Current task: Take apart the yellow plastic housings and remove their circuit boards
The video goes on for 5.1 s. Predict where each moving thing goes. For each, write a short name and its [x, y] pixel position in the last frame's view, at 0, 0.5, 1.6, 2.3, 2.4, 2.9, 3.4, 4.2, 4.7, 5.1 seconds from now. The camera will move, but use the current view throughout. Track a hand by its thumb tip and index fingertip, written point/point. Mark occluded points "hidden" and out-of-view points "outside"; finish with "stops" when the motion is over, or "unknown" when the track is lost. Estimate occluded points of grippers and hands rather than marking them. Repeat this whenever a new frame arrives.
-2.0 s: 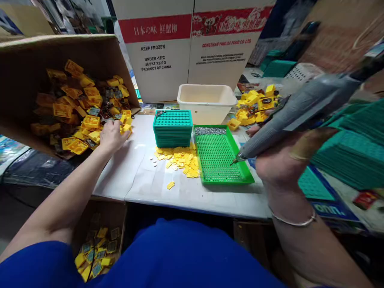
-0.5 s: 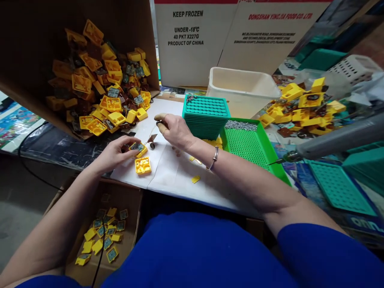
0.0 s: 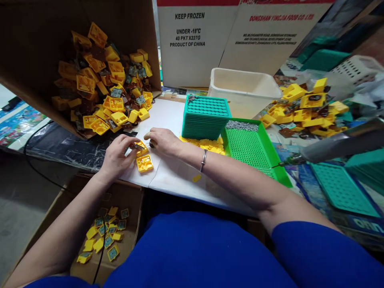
yellow plastic housing: [142, 150] [142, 142] [150, 144] [150, 146] [150, 147] [150, 147] [148, 148] [151, 153] [149, 155] [149, 155]
yellow plastic housing: [145, 164] [145, 164] [127, 157] [126, 161] [126, 162] [124, 163] [128, 162] [129, 158] [124, 158] [124, 155]
small grey-green circuit board: [134, 143] [130, 139] [139, 147] [138, 150] [138, 150] [136, 152] [137, 153] [139, 151] stops
left hand: [138, 148]/[140, 144] [129, 143]/[123, 139] [126, 163]/[125, 162] [125, 167]/[123, 166] [125, 167]/[123, 166] [123, 168]/[121, 167] [128, 167]/[125, 166] [130, 163]/[125, 167] [128, 162]/[122, 167] [128, 160]/[121, 165]
right hand: [151, 141]/[144, 140] [150, 137]/[144, 136] [159, 136]/[154, 136] [156, 139]/[148, 137] [153, 141]/[146, 137] [152, 138]/[146, 134] [152, 142]/[147, 143] [157, 140]/[149, 135] [158, 148]/[148, 142] [149, 157]/[155, 154]

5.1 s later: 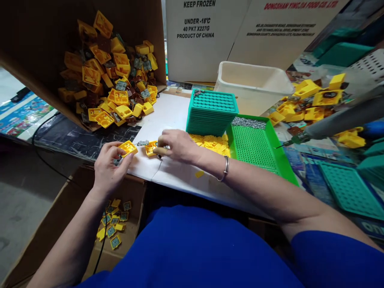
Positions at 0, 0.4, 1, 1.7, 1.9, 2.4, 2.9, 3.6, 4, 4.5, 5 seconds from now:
yellow plastic housing: [152, 150] [151, 148] [150, 148] [153, 150] [151, 151] [151, 150] [159, 157] [170, 170] [175, 170] [199, 176] [202, 170]
yellow plastic housing: [127, 149] [128, 151] [129, 155] [127, 158] [126, 157] [136, 136] [151, 144] stops
small grey-green circuit board: hidden hidden hidden hidden hidden hidden hidden [187, 161] [187, 160] [205, 165] hidden
small grey-green circuit board: [143, 143] [141, 144] hidden hidden hidden hidden [162, 142] stops
left hand: [131, 154]/[124, 158] [131, 155]/[125, 160] [132, 155]/[127, 160] [122, 161]/[119, 167] [121, 163]/[118, 169] [128, 141]/[124, 147] [145, 158]/[137, 163] [172, 181]/[175, 159] [182, 174]/[176, 168] [207, 189]/[204, 170] [214, 177]/[205, 163]
right hand: [152, 151]/[158, 149] [159, 152]/[159, 151] [153, 148]/[151, 146] [155, 146]/[149, 145] [156, 150]/[153, 150] [146, 149]/[145, 141] [165, 150]/[174, 146] [198, 185]/[197, 184] [199, 179]/[196, 178] [206, 183]/[202, 179] [208, 177]/[205, 178]

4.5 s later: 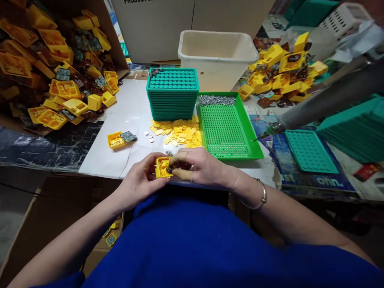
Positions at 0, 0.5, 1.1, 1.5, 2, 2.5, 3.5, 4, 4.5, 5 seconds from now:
grey electric screwdriver: [330, 98] [330, 98] [330, 98] [330, 98] [330, 98] [330, 98] [330, 98] [330, 98] [330, 98] [383, 2]
yellow plastic housing: [163, 167] [164, 161] [167, 164] [169, 150] [170, 152] [171, 155] [174, 159] [168, 163] [176, 167] [199, 165]
small grey-green circuit board: [169, 154] hidden hidden hidden hidden hidden [172, 158] [170, 163] [177, 166] [197, 166]
left hand: [171, 179]/[169, 161] [175, 167]/[168, 153] [177, 170]/[173, 157] [174, 152]/[172, 141] [181, 156]/[172, 144] [179, 158]/[176, 147] [167, 157]/[178, 148] [169, 164]/[176, 152] [176, 167]/[181, 156] [201, 166]/[204, 157]
right hand: [171, 173]/[168, 169] [170, 168]/[171, 168] [185, 158]/[178, 152] [179, 168]/[172, 162] [176, 183]/[165, 171] [183, 174]/[170, 169] [171, 155]/[163, 154] [170, 159]/[165, 159] [187, 167]/[183, 160] [325, 72]/[332, 43]

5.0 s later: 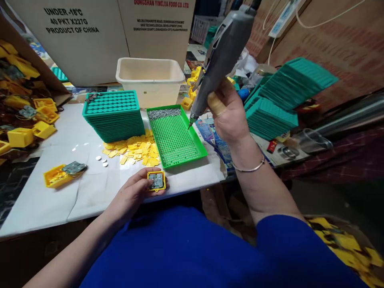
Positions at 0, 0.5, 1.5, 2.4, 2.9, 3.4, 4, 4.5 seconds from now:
grey electric screwdriver: [221, 58] [186, 95] [191, 94] [184, 97] [180, 99] [201, 82] stops
yellow plastic housing: [156, 181] [145, 177] [145, 185] [148, 186] [156, 181] [61, 194] [80, 197] [107, 187]
small grey-green circuit board: [156, 181] [146, 178] [146, 184] [148, 185] [156, 181] hidden hidden hidden
left hand: [157, 181]/[161, 171] [145, 174]/[152, 175] [146, 181]/[153, 176] [148, 182]/[153, 171] [157, 182]/[160, 173] [62, 186]/[74, 180] [81, 200]/[81, 186] [119, 191]/[107, 173]
right hand: [210, 97]/[211, 77] [147, 131]/[152, 127] [150, 137]/[151, 139] unknown

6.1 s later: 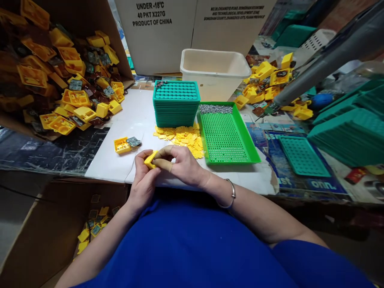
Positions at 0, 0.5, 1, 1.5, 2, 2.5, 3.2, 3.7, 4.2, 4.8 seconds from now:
grey electric screwdriver: [324, 66] [324, 66] [324, 66] [324, 66] [324, 66] [324, 66] [324, 66] [324, 66] [329, 38] [328, 77]
yellow plastic housing: [152, 160] [156, 165] [153, 168] [170, 166] [175, 164] [182, 164] [183, 169] [181, 171] [190, 170] [200, 165]
small flat yellow cover: hidden hidden hidden [179, 162] [186, 161] [187, 164] [184, 168] [182, 170] [191, 169] [201, 165]
left hand: [161, 168]/[152, 153] [160, 170]/[159, 159] [155, 163]/[156, 159] [174, 163]/[175, 158] [179, 159]/[180, 155] [185, 163]/[186, 155] [189, 172]/[190, 163] [186, 175]/[189, 166] [202, 167]/[196, 164] [208, 161]/[205, 159]
right hand: [154, 162]/[153, 162] [155, 165]/[164, 158] [176, 167]/[176, 170] [180, 163]/[178, 164] [189, 163]/[185, 162] [191, 161]/[187, 158] [184, 166]/[182, 155] [178, 170]/[183, 168] [294, 67]/[269, 71] [255, 107]/[239, 104]

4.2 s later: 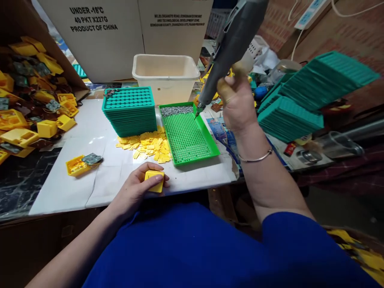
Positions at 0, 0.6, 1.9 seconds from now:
grey electric screwdriver: [228, 52] [235, 83] [233, 89]
yellow plastic housing: [154, 181] [164, 173] [163, 171]
small flat yellow cover: [156, 179] [166, 171] [164, 169]
left hand: [164, 175]/[161, 173] [171, 167]/[170, 165] [165, 169]/[167, 163]
right hand: [218, 75]/[205, 78] [197, 112]/[190, 108] [197, 112]/[199, 117]

